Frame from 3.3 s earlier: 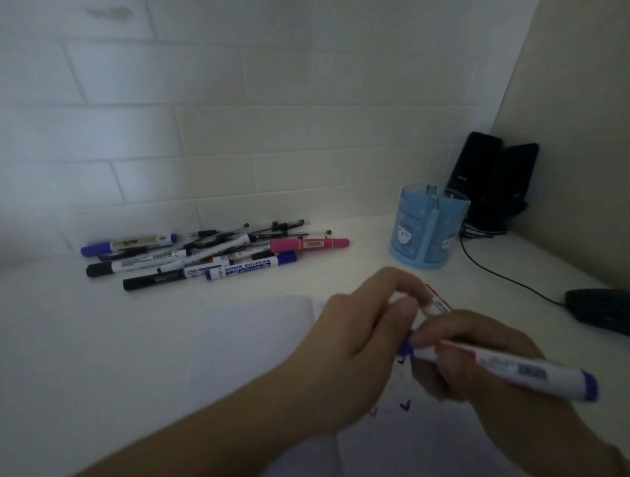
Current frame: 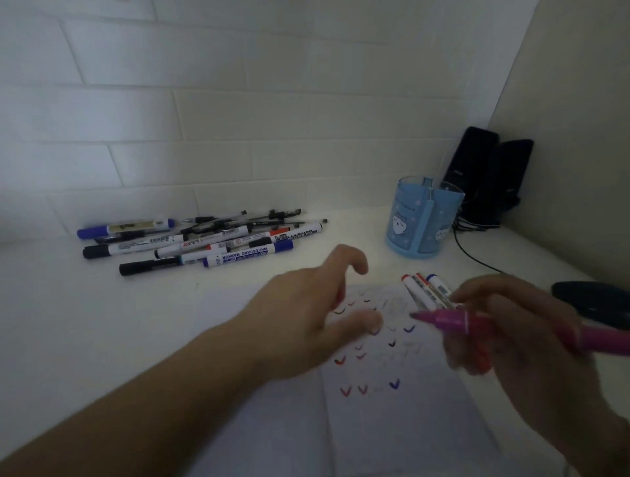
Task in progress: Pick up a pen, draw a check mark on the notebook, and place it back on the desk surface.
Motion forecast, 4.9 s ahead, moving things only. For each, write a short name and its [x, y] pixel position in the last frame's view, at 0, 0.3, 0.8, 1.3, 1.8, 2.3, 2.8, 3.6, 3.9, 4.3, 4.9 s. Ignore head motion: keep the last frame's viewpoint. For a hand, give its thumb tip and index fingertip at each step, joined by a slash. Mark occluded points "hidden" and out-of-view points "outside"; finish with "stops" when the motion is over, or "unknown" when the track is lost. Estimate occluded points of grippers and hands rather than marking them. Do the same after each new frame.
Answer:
pink marker: [527, 330] [474, 337] [480, 326] [462, 326] [465, 376] [435, 336] [342, 336] [315, 474] outside outside outside
left hand: [397, 343]/[387, 284] [374, 352]/[375, 321] [373, 355]/[379, 315] [362, 326]/[377, 275] [395, 299]/[435, 318] [387, 282]/[404, 305] [285, 236]/[300, 303] [283, 389]/[280, 430] outside outside outside
right hand: [472, 312]/[443, 314] [405, 344]/[444, 361] [411, 332]/[451, 347] [443, 327]/[412, 310] [437, 358]/[418, 364] [398, 315]/[403, 346] [380, 355]/[344, 332] outside outside outside outside

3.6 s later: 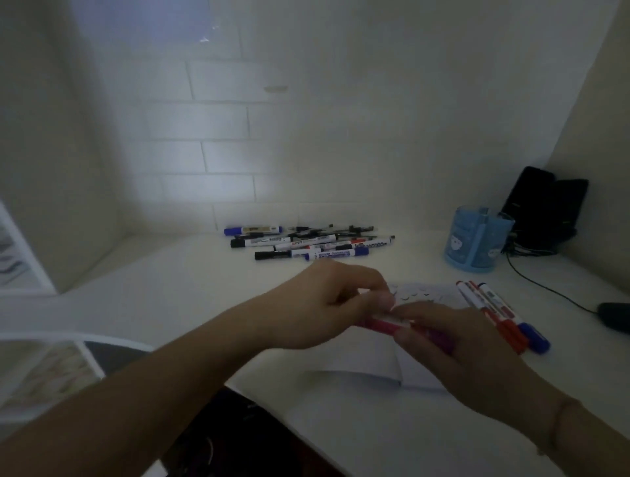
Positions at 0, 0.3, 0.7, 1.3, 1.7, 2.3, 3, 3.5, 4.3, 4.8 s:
pink marker: [404, 328] [262, 345] outside outside hidden hidden hidden hidden hidden hidden
blue-capped marker with blue lettering: [337, 254] [337, 254] [337, 254] [337, 254] [337, 254] [337, 254] [419, 273] [470, 308] [474, 273] [450, 296]
left hand: [391, 290]/[386, 311] [247, 368]/[248, 346] outside outside [109, 450]/[121, 435] [343, 255]/[346, 242] [398, 266]/[406, 261] [436, 302]/[436, 306] [418, 290]/[424, 285] [430, 292]/[431, 286]
right hand: [392, 331]/[383, 327] [296, 333]/[303, 327] [112, 449]/[119, 445] outside outside [375, 261]/[375, 255] [424, 282]/[444, 254] [439, 292]/[448, 300] [480, 270]/[457, 277] [443, 287]/[439, 284]

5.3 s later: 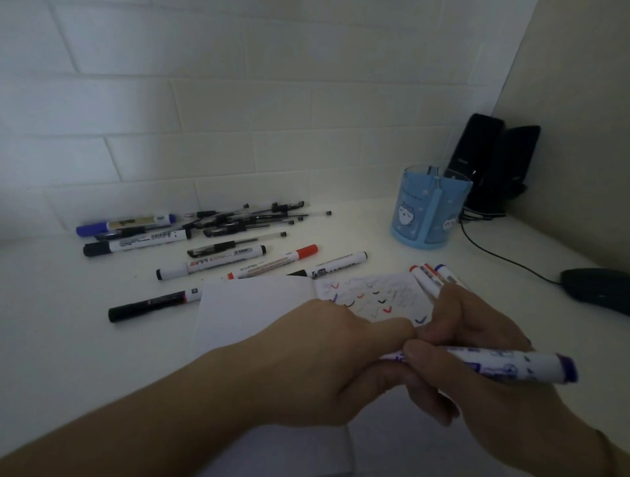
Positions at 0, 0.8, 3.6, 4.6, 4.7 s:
blue-capped marker with blue lettering: hidden hidden [510, 247] [485, 280] [485, 280]
black-capped marker with bold black lettering: [330, 267] [330, 267] [330, 267] [468, 343] [473, 358]

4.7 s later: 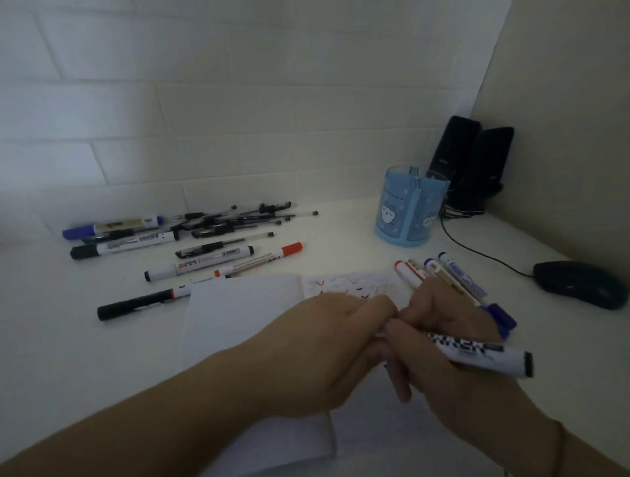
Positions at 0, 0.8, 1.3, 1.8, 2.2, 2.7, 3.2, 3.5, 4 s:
black-capped marker with bold black lettering: [453, 349] [464, 310] [482, 292] [427, 314] [422, 315] [421, 308] [483, 248] [497, 261] [493, 281]
left hand: [399, 339]/[392, 333] [362, 335]/[372, 305] [361, 326]/[366, 301] [365, 327]/[372, 302] [369, 305]/[374, 292] [370, 309]/[363, 287] [325, 268]/[328, 269] [330, 289]/[326, 274] [349, 323]/[339, 284]
right hand: [78, 464]/[127, 430] [412, 315]/[444, 330] [427, 286]/[442, 302] [419, 311]/[397, 306] [411, 301]/[383, 309] [407, 299]/[378, 296] [478, 242]/[471, 248] [483, 263]/[488, 269] [473, 280]/[485, 274]

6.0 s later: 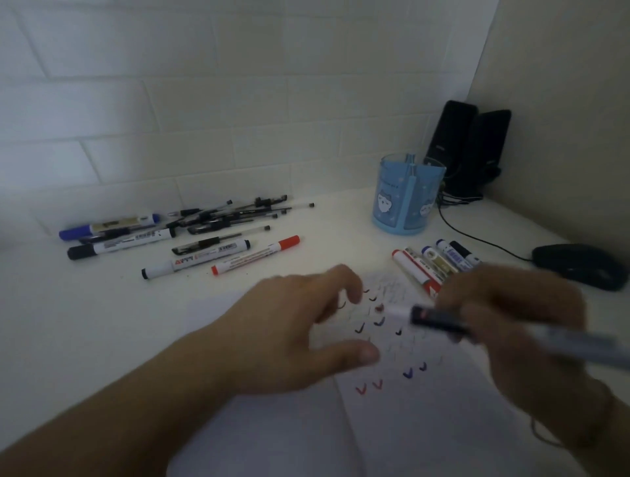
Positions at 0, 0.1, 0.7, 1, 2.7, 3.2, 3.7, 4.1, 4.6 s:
half-black, half-white marker: hidden hidden [421, 322] [417, 304] [414, 305] [405, 318] [420, 362] [443, 271] [522, 252]

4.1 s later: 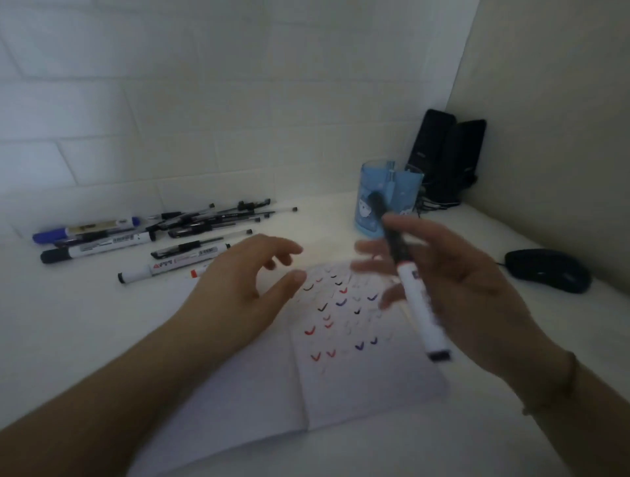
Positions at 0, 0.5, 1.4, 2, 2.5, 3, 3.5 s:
half-black, half-white marker: [408, 275] [491, 256] [476, 260] [452, 266] stops
slim red-capped white marker: [200, 272] [200, 272] [304, 238] [388, 315] [364, 304] [384, 301] [406, 299]
left hand: [304, 269]/[308, 254] [228, 261]/[227, 241] [273, 243]/[283, 235] [333, 312]/[342, 263] [330, 301]/[337, 289] unknown
right hand: [406, 263]/[377, 229] [476, 248]/[497, 223] [416, 251]/[421, 239] [334, 316]/[347, 312] [346, 309]/[348, 280] unknown

